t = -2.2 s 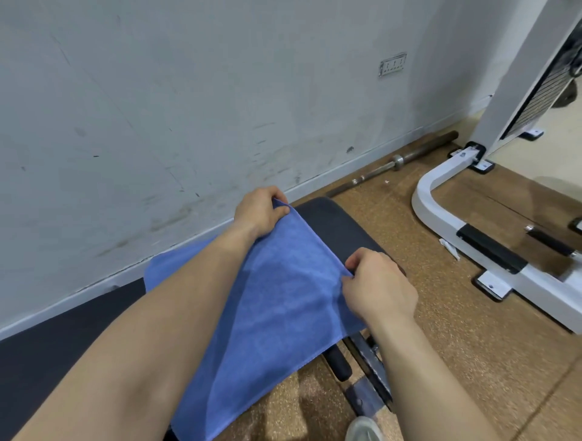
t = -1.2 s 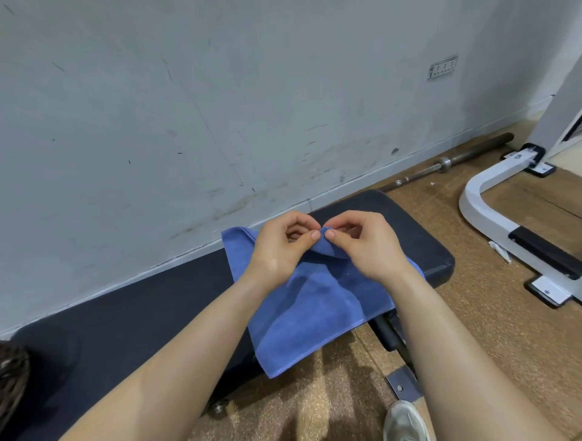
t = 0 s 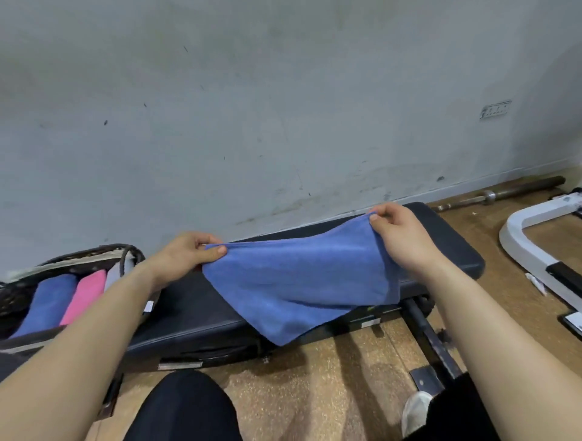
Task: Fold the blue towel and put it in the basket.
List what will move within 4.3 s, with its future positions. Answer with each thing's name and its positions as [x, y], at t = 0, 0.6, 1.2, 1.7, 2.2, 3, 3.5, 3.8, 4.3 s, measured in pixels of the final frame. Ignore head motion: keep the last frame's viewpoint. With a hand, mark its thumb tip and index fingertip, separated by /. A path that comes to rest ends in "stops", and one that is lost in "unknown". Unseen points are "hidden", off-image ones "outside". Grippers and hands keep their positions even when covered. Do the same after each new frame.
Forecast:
blue towel: [305, 273] [286, 266] [282, 258] [283, 262] [285, 262] [285, 278] [278, 282] [278, 283] [272, 282]
left hand: [231, 251]/[226, 255] [221, 207]/[220, 207] [228, 256]/[226, 255] [228, 290]/[230, 287] [282, 254]/[277, 237] [269, 272]/[258, 251] [222, 278]/[209, 280] [225, 283]/[219, 284] [218, 271]/[213, 261]
right hand: [373, 213]/[365, 216] [339, 191]/[335, 193] [345, 242]/[338, 241] [350, 274]/[341, 272] [294, 251]/[294, 235] [303, 266]/[313, 243] [279, 287]/[278, 268] [282, 299]/[277, 275] [268, 307]/[267, 280]

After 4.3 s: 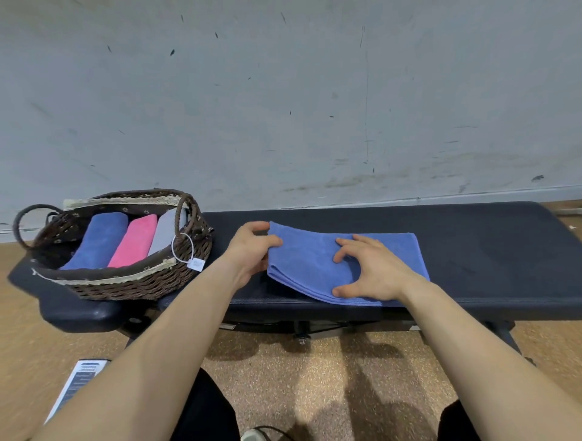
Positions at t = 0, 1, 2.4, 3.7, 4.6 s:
blue towel: [341, 266] [368, 266] [369, 269] [379, 260] [383, 280]
left hand: [281, 241]/[275, 228] [410, 258]/[401, 224] [358, 256]/[329, 259] [353, 241]/[352, 231] [361, 287]/[350, 283]
right hand: [334, 295]/[333, 262] [408, 281]/[407, 250] [378, 259]/[385, 227] [416, 252]/[413, 244] [407, 250]/[424, 279]

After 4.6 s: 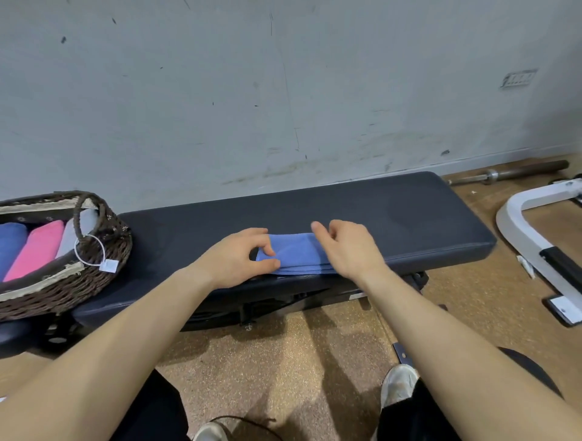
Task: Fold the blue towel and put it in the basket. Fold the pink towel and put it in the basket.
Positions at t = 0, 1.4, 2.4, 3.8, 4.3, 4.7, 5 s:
blue towel: [297, 254] [294, 259] [29, 203] outside outside stops
left hand: [278, 263]/[269, 261] [301, 239]/[292, 242] outside outside [157, 193]/[155, 172] [258, 183]/[249, 167] [257, 187]/[251, 180]
right hand: [315, 223]/[333, 248] [301, 252]/[306, 227] [27, 174]/[14, 157] outside [227, 172]/[231, 145] [301, 181]/[305, 168] [291, 184]/[296, 181]

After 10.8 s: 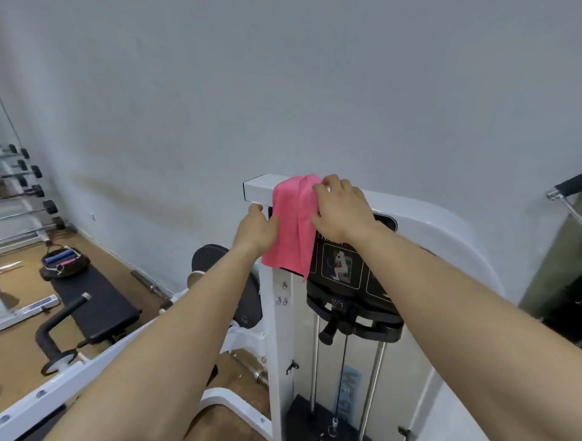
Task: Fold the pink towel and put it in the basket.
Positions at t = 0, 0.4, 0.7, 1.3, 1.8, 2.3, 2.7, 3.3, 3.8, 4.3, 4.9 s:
pink towel: [293, 223] [293, 223] [282, 230] [184, 387] outside hidden hidden hidden hidden outside outside
left hand: [276, 214]/[258, 206] [289, 212]/[283, 215] [276, 213]/[276, 225] [180, 329]/[181, 329] outside unknown
right hand: [317, 212]/[319, 187] [312, 198]/[309, 186] [290, 198]/[286, 194] [181, 374]/[213, 381] outside unknown

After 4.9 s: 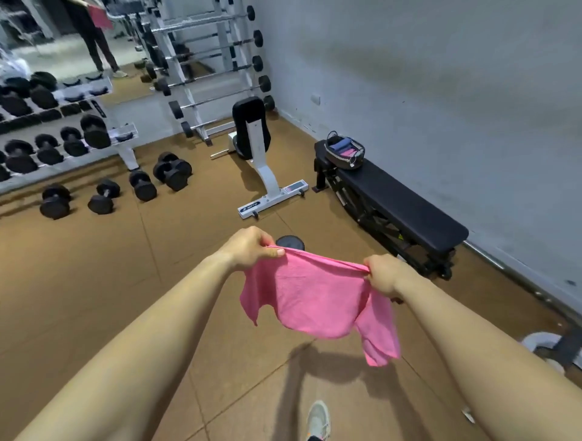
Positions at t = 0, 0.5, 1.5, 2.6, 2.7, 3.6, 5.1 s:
pink towel: [318, 296] [342, 176] [405, 106] [375, 143] [377, 157] [382, 188] [380, 187]
left hand: [286, 251]/[272, 260] [322, 153]/[310, 155] [393, 91]/[388, 96] [378, 130]/[372, 130] [381, 142]/[375, 142] [379, 171]/[383, 171] [380, 181]/[386, 179]
right hand: [372, 277]/[368, 282] [379, 183]/[384, 181] [432, 105]/[434, 106] [404, 145]/[403, 149] [408, 157]/[408, 162] [398, 185]/[402, 187] [382, 183]/[387, 183]

